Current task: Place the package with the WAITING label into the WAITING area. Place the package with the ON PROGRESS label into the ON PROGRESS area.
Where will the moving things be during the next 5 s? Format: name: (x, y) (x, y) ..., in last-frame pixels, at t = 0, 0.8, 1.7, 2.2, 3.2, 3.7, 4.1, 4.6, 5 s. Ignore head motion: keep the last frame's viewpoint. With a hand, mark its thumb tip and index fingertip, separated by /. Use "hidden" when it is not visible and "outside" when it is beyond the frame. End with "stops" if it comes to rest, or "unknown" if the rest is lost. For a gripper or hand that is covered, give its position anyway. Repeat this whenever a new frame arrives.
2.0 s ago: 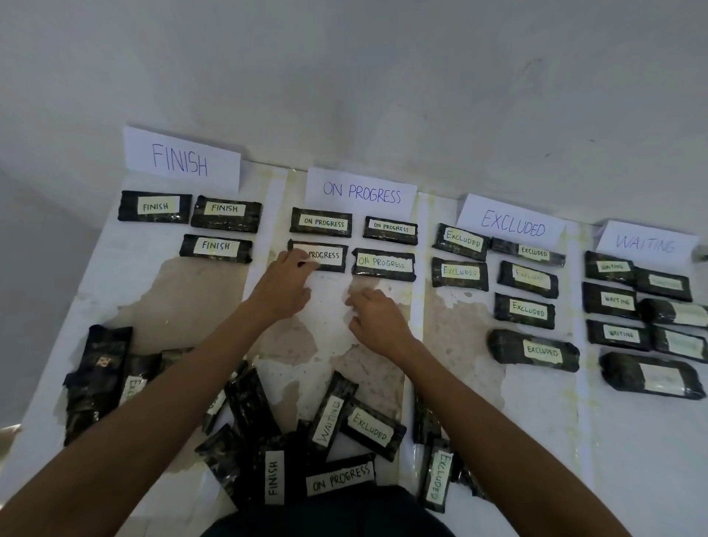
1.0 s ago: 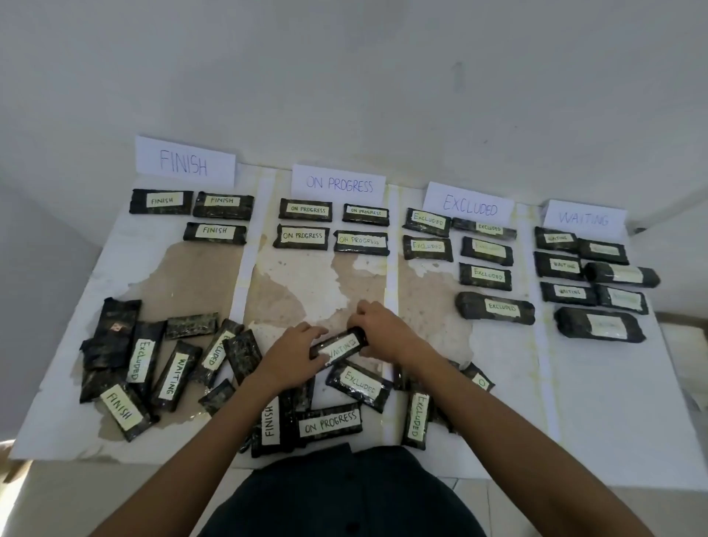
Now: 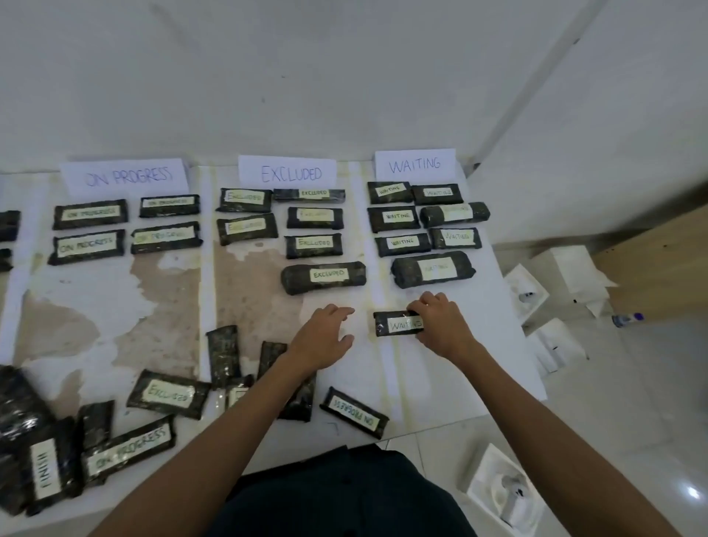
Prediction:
black package labeled WAITING: (403, 322) (471, 305) (477, 304) stops
wide black package labeled ON PROGRESS: (288, 382) (288, 382) (299, 371) (302, 369) (165, 289) (174, 266) (164, 266) stops
small black package labeled ON PROGRESS: (223, 354) (223, 354) (223, 354) (223, 354) (223, 354) (223, 354) (223, 354) (226, 363) (206, 336)
left hand: (352, 331)/(352, 304) (426, 328)/(429, 304) (311, 378)/(302, 337) (295, 348)/(292, 342) (119, 293)/(121, 286) (133, 271)/(132, 269) (150, 296)/(158, 279) (201, 352)/(228, 345) (180, 336)/(196, 332)
right hand: (418, 328)/(410, 308) (489, 304)/(478, 289) (345, 373)/(339, 340) (331, 373)/(329, 338) (207, 300)/(219, 282) (215, 289)/(220, 273) (226, 298)/(225, 278) (247, 327)/(245, 299) (235, 314)/(236, 295)

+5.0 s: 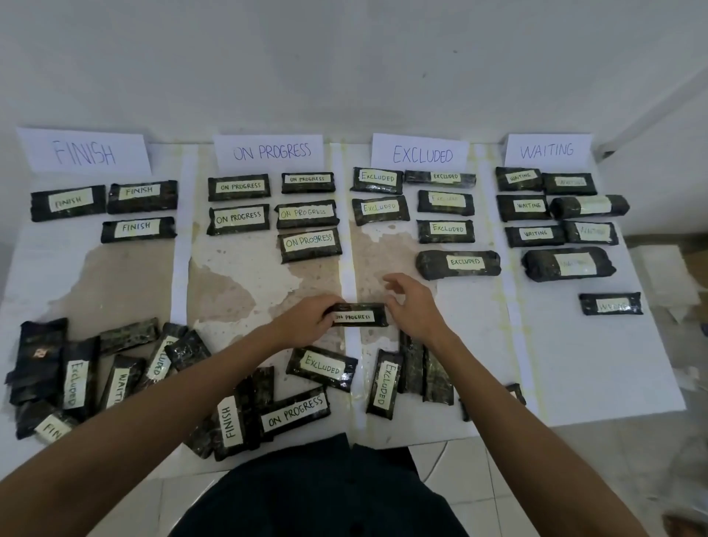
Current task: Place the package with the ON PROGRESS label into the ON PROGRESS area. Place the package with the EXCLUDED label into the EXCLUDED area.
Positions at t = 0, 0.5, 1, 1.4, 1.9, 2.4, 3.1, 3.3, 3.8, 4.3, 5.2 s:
small black package labeled ON PROGRESS: (358, 314) (320, 305) (243, 259) (242, 246) stops
black package labeled EXCLUDED: (322, 367) (322, 367) (322, 367) (322, 367) (322, 367) (320, 365) (363, 301) (376, 271) (382, 243) stops
left hand: (336, 313)/(347, 310) (298, 306)/(311, 296) (217, 261)/(230, 244) (232, 257)/(229, 231) (233, 264)/(230, 237) (286, 335)/(294, 314) (318, 322)/(321, 291) (337, 301)/(340, 271) (362, 271)/(364, 244) (367, 276)/(369, 248) (392, 386)/(380, 352)
right hand: (388, 295)/(385, 277) (340, 317)/(337, 274) (300, 292)/(291, 276) (293, 294)/(288, 282) (296, 296)/(289, 283) (322, 363)/(313, 332) (380, 313)/(364, 283) (390, 282)/(377, 254) (393, 251)/(379, 227) (400, 261)/(383, 234) (421, 355)/(405, 328)

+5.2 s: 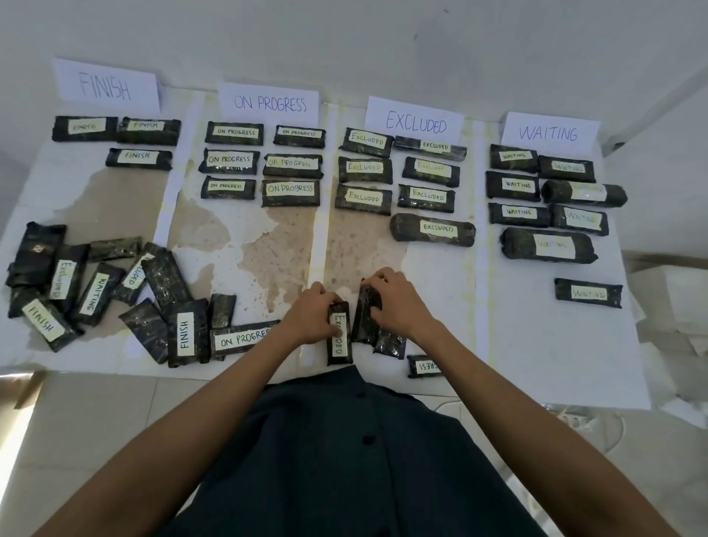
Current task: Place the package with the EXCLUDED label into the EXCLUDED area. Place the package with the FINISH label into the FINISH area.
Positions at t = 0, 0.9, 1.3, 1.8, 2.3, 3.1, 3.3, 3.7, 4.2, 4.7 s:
slim black package labeled EXCLUDED: (338, 332) (333, 265) (360, 227) (353, 229) stops
slim black package labeled FINISH: (366, 313) (381, 294) (381, 294) (381, 294) (374, 300) (382, 267) (382, 275) (374, 269) (312, 293) (207, 260)
left hand: (343, 332)/(339, 301) (314, 252)/(315, 247) (321, 233)/(319, 212) (327, 233)/(320, 216) (320, 279)/(323, 251) (336, 284)/(340, 261) (349, 288)/(351, 267) (351, 298)/(352, 279) (290, 282)/(294, 274) (212, 283)/(193, 233)
right hand: (374, 306)/(364, 280) (336, 279)/(336, 253) (370, 234)/(360, 212) (358, 242)/(352, 215) (380, 282)/(355, 278) (377, 286)/(373, 255) (386, 293)/(388, 260) (384, 272)/(377, 256) (311, 284)/(306, 269) (221, 276)/(212, 229)

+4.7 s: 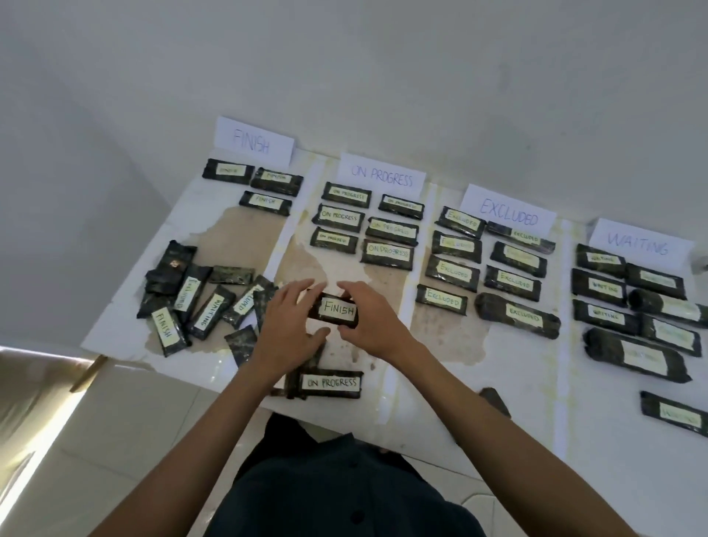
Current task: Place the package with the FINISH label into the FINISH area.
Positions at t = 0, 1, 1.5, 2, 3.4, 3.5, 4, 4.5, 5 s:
slim black package labeled FINISH: (335, 310) (218, 189) stops
wide black package labeled FINISH: (171, 265) (171, 265) (171, 265) (173, 265) (229, 233) (232, 229) (251, 223) stops
left hand: (326, 328)/(321, 282) (201, 200)/(209, 180) (203, 198)/(209, 180) (184, 255)/(176, 241) (210, 231)/(214, 215) (216, 228)/(218, 214) (230, 229)/(232, 219) (206, 279)/(195, 261) (190, 272)/(186, 260)
right hand: (337, 324)/(337, 281) (265, 242)/(262, 236) (264, 241)/(262, 236) (237, 249)/(232, 236) (226, 224)/(227, 214) (219, 226)/(226, 214) (251, 226)/(249, 209) (230, 254)/(228, 241) (216, 275)/(220, 260)

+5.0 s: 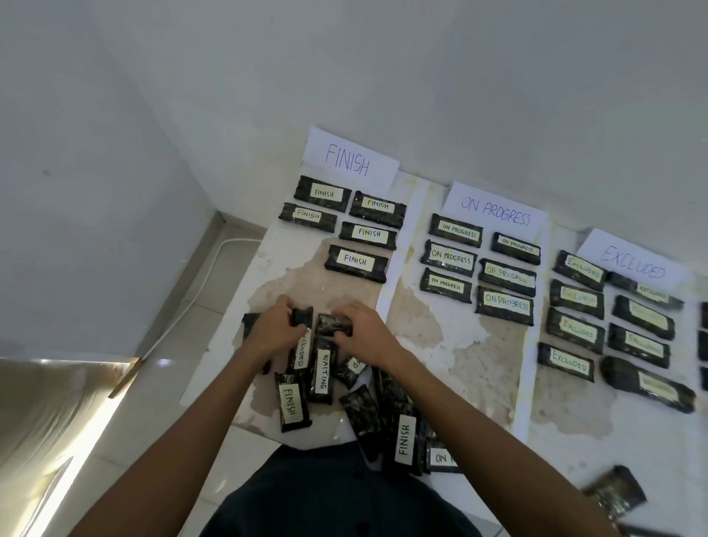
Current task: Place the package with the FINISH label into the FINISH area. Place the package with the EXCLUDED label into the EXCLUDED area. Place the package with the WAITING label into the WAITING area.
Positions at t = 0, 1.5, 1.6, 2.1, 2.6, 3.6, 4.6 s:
black package labeled EXCLUDED: (300, 344) (571, 403) (575, 402) (565, 400) (571, 401) stops
wide black package labeled WAITING: (392, 393) (392, 393) (392, 393) (392, 393) (392, 393) (391, 374) (358, 351)
left hand: (304, 327)/(298, 311) (525, 409)/(527, 368) (535, 409)/(536, 368) (544, 410)/(543, 368) (506, 412)/(503, 374) (407, 389)/(378, 357) (349, 349)/(368, 347)
right hand: (336, 333)/(333, 311) (586, 424)/(580, 393) (588, 422)/(583, 393) (578, 417)/(574, 386) (561, 412)/(554, 383) (413, 387)/(409, 361) (398, 355)/(388, 341)

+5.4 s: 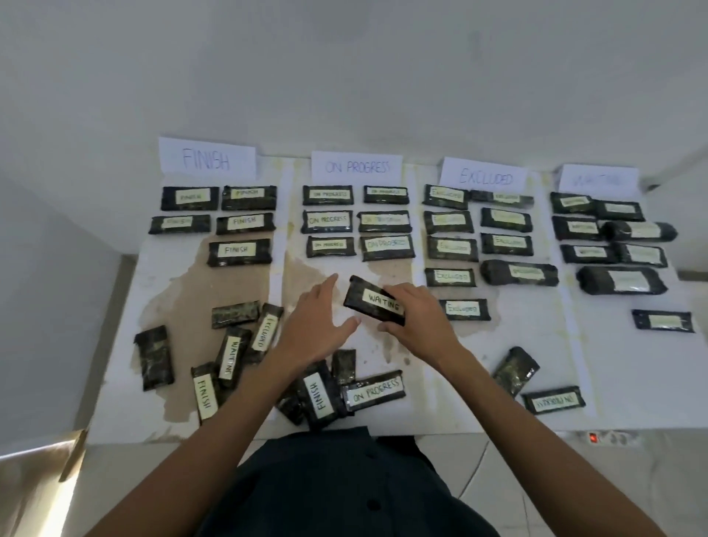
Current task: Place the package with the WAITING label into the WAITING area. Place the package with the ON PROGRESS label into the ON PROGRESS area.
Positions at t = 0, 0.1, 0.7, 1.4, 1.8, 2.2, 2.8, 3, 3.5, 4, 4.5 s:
wide black package labeled WAITING: (377, 301) (414, 305) (581, 335) (597, 316) (608, 315) stops
slim black package labeled ON PROGRESS: (553, 400) (553, 400) (553, 400) (553, 400) (553, 400) (554, 403) (545, 359) (507, 353) (434, 314) (397, 277) (390, 272)
left hand: (359, 313)/(336, 270) (391, 314)/(371, 268) (540, 327)/(531, 290) (563, 322)/(559, 295) (568, 334)/(566, 312) (549, 370)/(549, 351) (530, 355)/(515, 340) (489, 344)/(482, 332) (433, 335)/(434, 304) (383, 289)/(394, 268) (379, 285)/(388, 260)
right hand: (376, 326)/(382, 285) (415, 329)/(420, 289) (602, 354)/(590, 322) (620, 320)/(605, 298) (621, 337)/(604, 311) (571, 412)/(548, 387) (542, 373)/(538, 356) (508, 353)/(508, 348) (441, 328)/(430, 327) (432, 303)/(427, 283) (413, 298)/(405, 282)

